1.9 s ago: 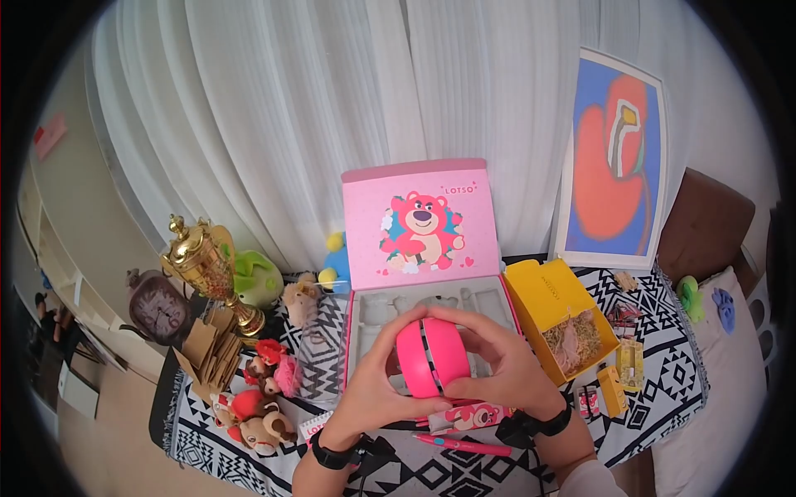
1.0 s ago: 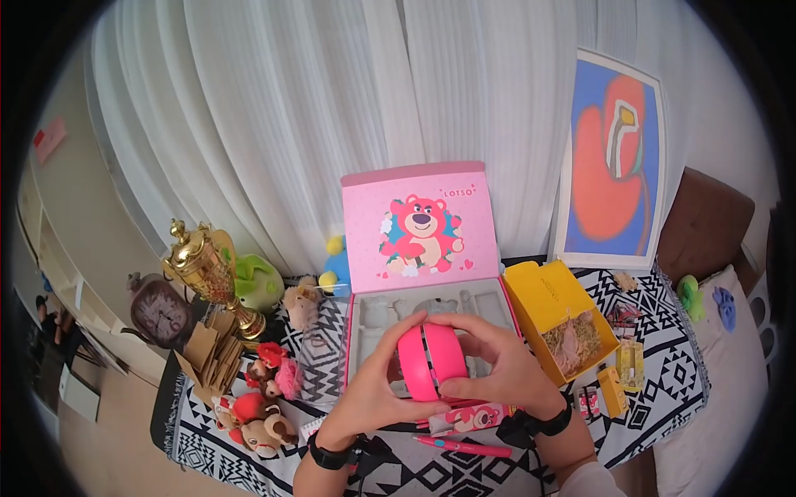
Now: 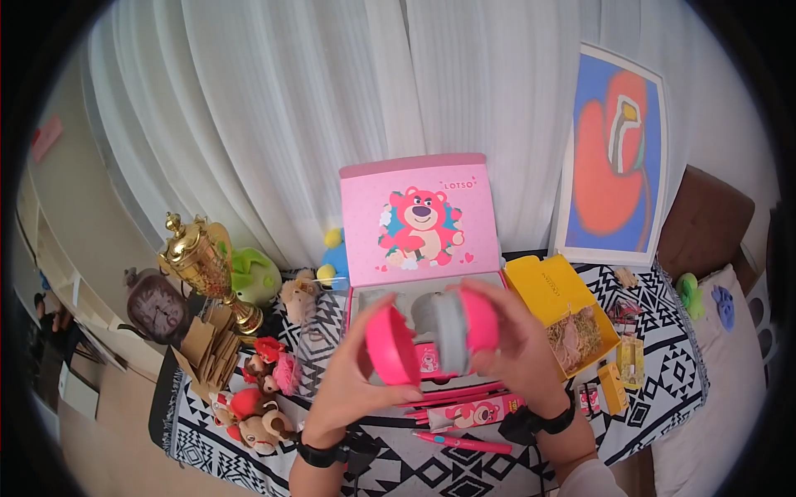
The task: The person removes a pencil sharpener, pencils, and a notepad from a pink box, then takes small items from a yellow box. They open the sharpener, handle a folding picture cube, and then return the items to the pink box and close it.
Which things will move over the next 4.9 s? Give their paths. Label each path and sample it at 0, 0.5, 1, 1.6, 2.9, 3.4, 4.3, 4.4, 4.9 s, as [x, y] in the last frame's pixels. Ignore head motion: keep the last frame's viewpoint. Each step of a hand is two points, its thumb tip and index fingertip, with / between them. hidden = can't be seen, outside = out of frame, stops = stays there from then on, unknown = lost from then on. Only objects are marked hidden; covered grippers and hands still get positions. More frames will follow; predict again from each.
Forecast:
round pink desk vacuum top half with grey insert: [465, 327] [437, 361] [431, 373] [443, 350] [450, 351] stops
round pink desk vacuum bottom cup: [391, 347] [398, 366] [392, 373] [408, 353] [423, 370] [419, 363] [419, 357] stops
left hand: [423, 396]/[387, 297] [406, 380]/[416, 325] [372, 322]/[424, 328] [426, 358]/[414, 310] [457, 396]/[433, 313] [458, 397]/[419, 306] [452, 397]/[427, 308] [453, 395]/[427, 309] [446, 398]/[425, 311]
right hand: [472, 352]/[474, 278] [434, 410]/[426, 322] [431, 420]/[409, 361] [427, 390]/[431, 311] [449, 374]/[430, 309] [446, 372]/[431, 303] [443, 389]/[441, 307] [442, 386]/[442, 306] [440, 383]/[440, 309]

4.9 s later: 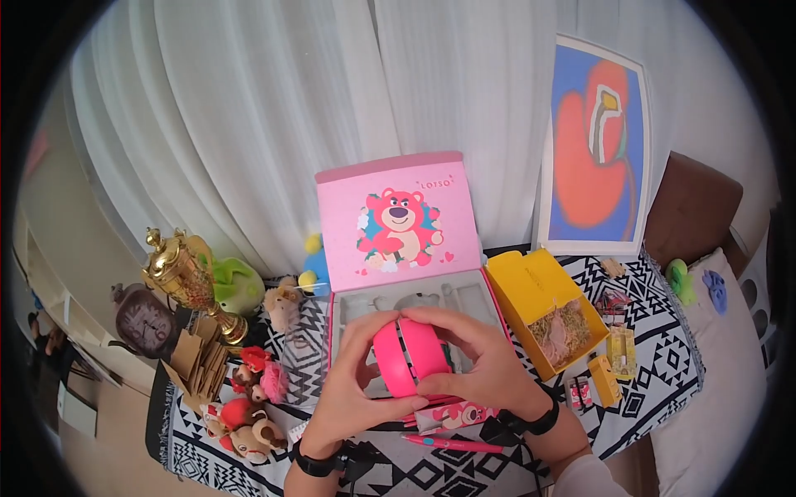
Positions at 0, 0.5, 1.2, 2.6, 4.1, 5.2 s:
round pink desk vacuum top half with grey insert: [424, 352] [405, 348] [412, 351] [411, 361] [419, 353] [411, 343]
round pink desk vacuum bottom cup: [392, 362] [377, 371] [385, 370] [374, 376] [396, 371] [385, 357]
left hand: [425, 402]/[399, 316] [356, 334]/[389, 323] [356, 331]/[397, 323] [341, 337]/[389, 327] [428, 384]/[392, 319] [427, 388]/[385, 307]
right hand: [417, 388]/[413, 313] [396, 412]/[405, 302] [407, 412]/[410, 308] [420, 415]/[402, 312] [412, 377]/[400, 315] [411, 375]/[401, 307]

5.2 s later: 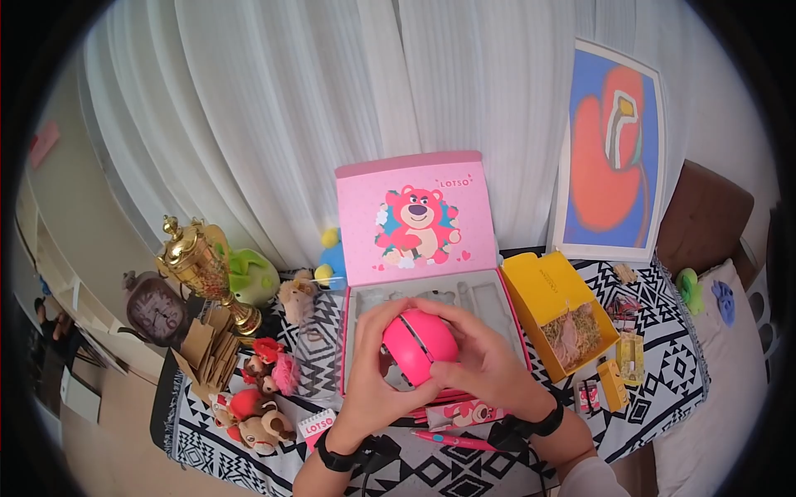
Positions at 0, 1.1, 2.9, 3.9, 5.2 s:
round pink desk vacuum top half with grey insert: [432, 338] [437, 337] hidden [425, 310] [431, 310]

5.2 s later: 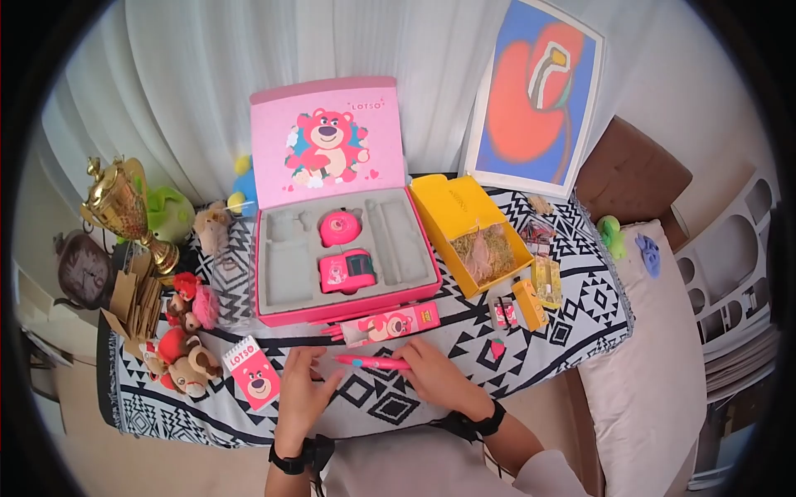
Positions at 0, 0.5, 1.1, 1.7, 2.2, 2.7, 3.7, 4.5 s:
pink pen-shaped electric eraser: [373, 362] [385, 299] [375, 226] [378, 229] [380, 240] stops
pink Lotso pencil box: [391, 326] [391, 326] [391, 326] [391, 326] [377, 325] [395, 349] [306, 341] [310, 340]
bunch of pink pencils: [348, 327] [348, 327] [348, 327] [348, 327] [348, 327] [348, 327] [382, 322] [387, 339]
left hand: [342, 374]/[327, 353] [358, 292]/[349, 273] [358, 308]/[358, 298] [359, 310]/[360, 306] [341, 299]/[342, 295] [356, 329]/[354, 314] [312, 322]/[320, 334] [318, 318]/[324, 327]
right hand: [404, 371]/[397, 355] [400, 321]/[397, 292] [375, 249]/[383, 226] [386, 263]/[386, 236] [396, 309]/[394, 289] [425, 350]/[413, 330] [373, 346]/[362, 315] [378, 341]/[373, 328]

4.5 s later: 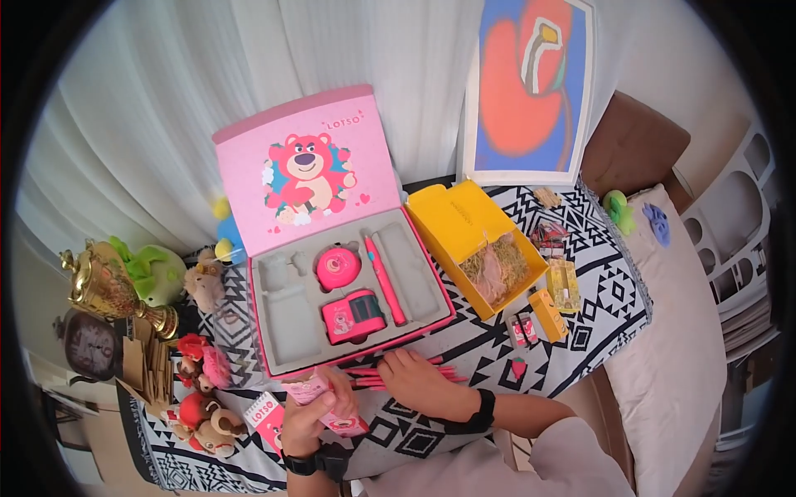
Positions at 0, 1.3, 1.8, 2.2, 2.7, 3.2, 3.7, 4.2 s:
pink Lotso pencil box: [326, 404] [354, 391] [359, 383] [361, 382] [347, 385] [349, 373] [362, 338] [385, 327]
bunch of pink pencils: [404, 374] [431, 352] [424, 335] [402, 337] [492, 289] [446, 288] [511, 262] [524, 248]
single pink pencil: hidden hidden hidden hidden [396, 317] [399, 319] [452, 277] [453, 278]
left hand: [329, 397]/[338, 398] [379, 391]/[371, 384] [387, 381]/[378, 373] [384, 375]/[378, 375] [366, 371]/[363, 369] [374, 383]/[357, 358] [377, 358]/[358, 340] [393, 338]/[392, 324]
right hand: [395, 381]/[389, 369] [432, 350]/[424, 345] [446, 303]/[433, 300] [424, 304]/[410, 302] [504, 250]/[491, 254] [418, 265]/[420, 277] [485, 229]/[487, 199] [510, 212]/[512, 193]

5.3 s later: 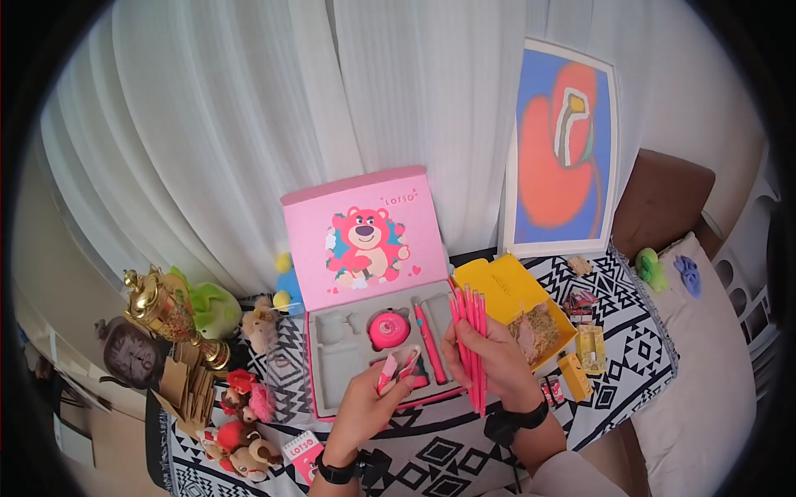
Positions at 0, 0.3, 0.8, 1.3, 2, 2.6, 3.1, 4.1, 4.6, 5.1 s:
pink Lotso pencil box: [397, 372] [398, 371] [406, 381] [406, 381] [401, 381] [402, 386] [408, 378] [402, 403] [401, 401] [403, 392]
bunch of pink pencils: [470, 348] [468, 345] [506, 333] [466, 337] [461, 363] [485, 351] [490, 347] [452, 354] [482, 355] [471, 363]
single pink pencil: hidden hidden [467, 331] [431, 355] [415, 372] hidden hidden hidden hidden hidden
left hand: [411, 381]/[410, 370] [412, 382]/[413, 365] [419, 391]/[420, 370] [420, 393]/[419, 385] [418, 394]/[419, 367] [422, 385]/[429, 371] [422, 387]/[418, 374] [428, 401]/[432, 392] [419, 386]/[429, 381] [418, 384]/[428, 377]
right hand: [464, 320]/[448, 333] [461, 322]/[446, 335] [505, 295]/[489, 302] [436, 347]/[436, 333] [429, 366]/[425, 355] [475, 316]/[463, 340] [486, 306]/[465, 330] [430, 366]/[423, 348] [476, 308]/[461, 326] [464, 327]/[451, 343]

